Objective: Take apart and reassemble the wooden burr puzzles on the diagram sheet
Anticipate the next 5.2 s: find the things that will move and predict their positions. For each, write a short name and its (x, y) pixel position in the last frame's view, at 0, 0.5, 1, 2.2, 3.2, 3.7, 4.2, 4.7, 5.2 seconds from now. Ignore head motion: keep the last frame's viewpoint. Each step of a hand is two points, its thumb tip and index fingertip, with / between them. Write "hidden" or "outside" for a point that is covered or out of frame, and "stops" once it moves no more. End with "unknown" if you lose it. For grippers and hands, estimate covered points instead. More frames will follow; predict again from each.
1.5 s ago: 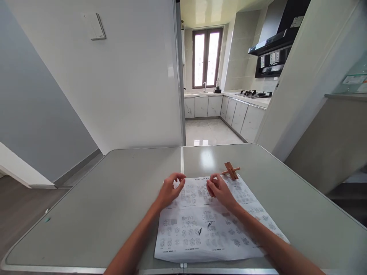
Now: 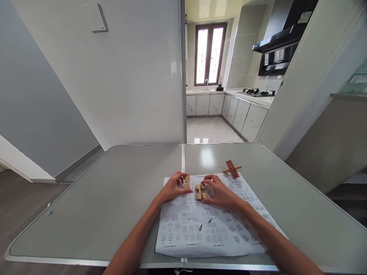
small light wooden burr puzzle: (198, 190) (200, 188) (197, 191) (199, 185) (201, 186) (198, 183) stops
left hand: (193, 193)/(191, 178) (172, 164)/(188, 175) (189, 174)/(195, 188) (201, 190)/(203, 179) (204, 196)/(203, 176) (200, 190)/(200, 179) (200, 190)/(202, 179) (201, 193)/(201, 180) (203, 197)/(201, 181)
right hand: (203, 201)/(201, 184) (202, 191)/(203, 175) (197, 211)/(192, 190) (196, 189)/(200, 180) (200, 188)/(200, 178) (203, 184)/(200, 178) (203, 185)/(203, 183) stops

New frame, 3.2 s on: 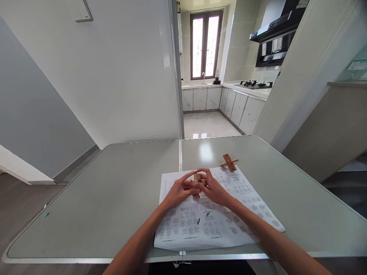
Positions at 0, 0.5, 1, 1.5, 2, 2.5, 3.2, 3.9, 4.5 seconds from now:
small light wooden burr puzzle: (197, 181) (194, 178) (193, 180) (193, 180) (193, 180) (193, 181) (192, 181) (191, 179) (187, 177)
left hand: (201, 191)/(199, 171) (196, 185)/(197, 174) (196, 185)/(198, 174) (197, 188)/(197, 175) (199, 192)/(197, 176) (199, 192)/(197, 177) (198, 194)/(195, 179) (195, 190)/(192, 177) (192, 183)/(187, 171)
right hand: (196, 183)/(197, 174) (200, 179)/(196, 173) (199, 180)/(200, 178) (199, 180)/(199, 177) (199, 179)/(199, 178) (199, 180)/(199, 179) (197, 181)/(198, 181) (196, 180)/(197, 176) (195, 195)/(194, 182)

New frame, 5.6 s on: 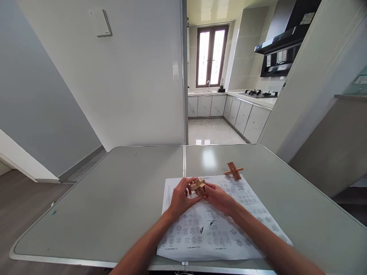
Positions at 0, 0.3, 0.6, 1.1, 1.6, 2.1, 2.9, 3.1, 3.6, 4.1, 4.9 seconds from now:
small light wooden burr puzzle: (198, 187) (198, 187) (197, 187) (197, 185) (198, 188) (208, 173) (223, 174) stops
left hand: (203, 197)/(198, 180) (201, 197)/(198, 181) (201, 197)/(199, 181) (203, 198)/(198, 179) (205, 201)/(202, 182) (195, 184)/(191, 171) (188, 182)/(189, 180) (177, 178)/(177, 177) (174, 175)/(170, 175) (171, 175)/(168, 172) (168, 174)/(167, 171)
right hand: (205, 186)/(195, 188) (205, 186)/(195, 188) (204, 188)/(194, 189) (205, 182)/(199, 181) (205, 184)/(209, 194) (211, 174)/(211, 182) (204, 184)/(205, 188) (202, 186)/(203, 191) (201, 187)/(202, 192) (201, 187)/(202, 191) (230, 169)/(231, 168)

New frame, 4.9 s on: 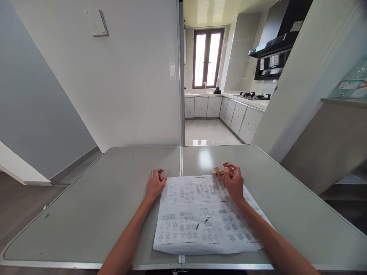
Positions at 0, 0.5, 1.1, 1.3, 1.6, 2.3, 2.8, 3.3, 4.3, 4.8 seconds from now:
dark flat-slat wooden burr puzzle: (230, 169) (229, 169) (216, 169) (199, 189) (192, 201) (187, 201) (186, 190) stops
left hand: (165, 175)/(163, 172) (165, 175)/(165, 173) (176, 179)/(174, 173) (196, 208)/(192, 176) (196, 221)/(195, 191) (192, 218)/(189, 191) (190, 202)/(188, 183) (189, 200)/(186, 183) (188, 204)/(186, 183) (187, 202)/(185, 179)
right hand: (225, 169)/(226, 168) (227, 168)/(227, 168) (223, 170)/(223, 180) (207, 185)/(211, 198) (201, 196)/(202, 206) (196, 196)/(194, 198) (192, 185)/(192, 188) (191, 185)/(190, 187) (191, 185)/(190, 186) (191, 191)/(189, 188)

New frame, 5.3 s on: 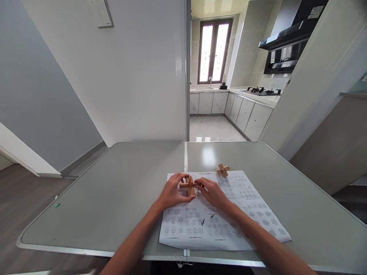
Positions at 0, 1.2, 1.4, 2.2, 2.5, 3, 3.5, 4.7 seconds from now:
dark flat-slat wooden burr puzzle: (190, 186) (189, 186) (190, 185) (191, 183) (192, 185) (191, 188) (191, 189) (198, 188)
left hand: (194, 198)/(191, 177) (192, 198)/(190, 175) (193, 197)/(190, 174) (192, 191)/(186, 170) (193, 193)/(188, 172) (192, 192)/(189, 173) (194, 195)/(191, 176) (188, 184)/(190, 186)
right hand: (197, 185)/(193, 186) (196, 189)/(193, 188) (197, 188)/(194, 176) (198, 198)/(194, 178) (198, 190)/(194, 180) (198, 188)/(195, 190) (199, 185)/(196, 189) (203, 185)/(200, 187)

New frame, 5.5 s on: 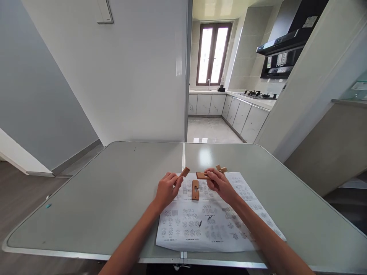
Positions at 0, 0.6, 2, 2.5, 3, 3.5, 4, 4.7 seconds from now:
dark flat-slat wooden burr puzzle: (196, 186) (196, 190) (181, 180) (175, 178) stops
small light wooden burr puzzle: (221, 170) (221, 170) (221, 170) (221, 170) (221, 170) (221, 170) (214, 169) (187, 182)
left hand: (182, 179)/(181, 187) (188, 186)/(186, 194) (179, 177)/(172, 169) (162, 167)/(162, 168) (164, 168)/(164, 170) (163, 168)/(164, 170) (163, 168)/(164, 170) (192, 193)/(191, 178)
right hand: (209, 173)/(206, 176) (201, 178)/(202, 182) (198, 182)/(196, 184) (201, 179)/(199, 182) (213, 171)/(211, 171) (230, 165)/(228, 165) (216, 166)/(217, 170) (194, 188)/(193, 184)

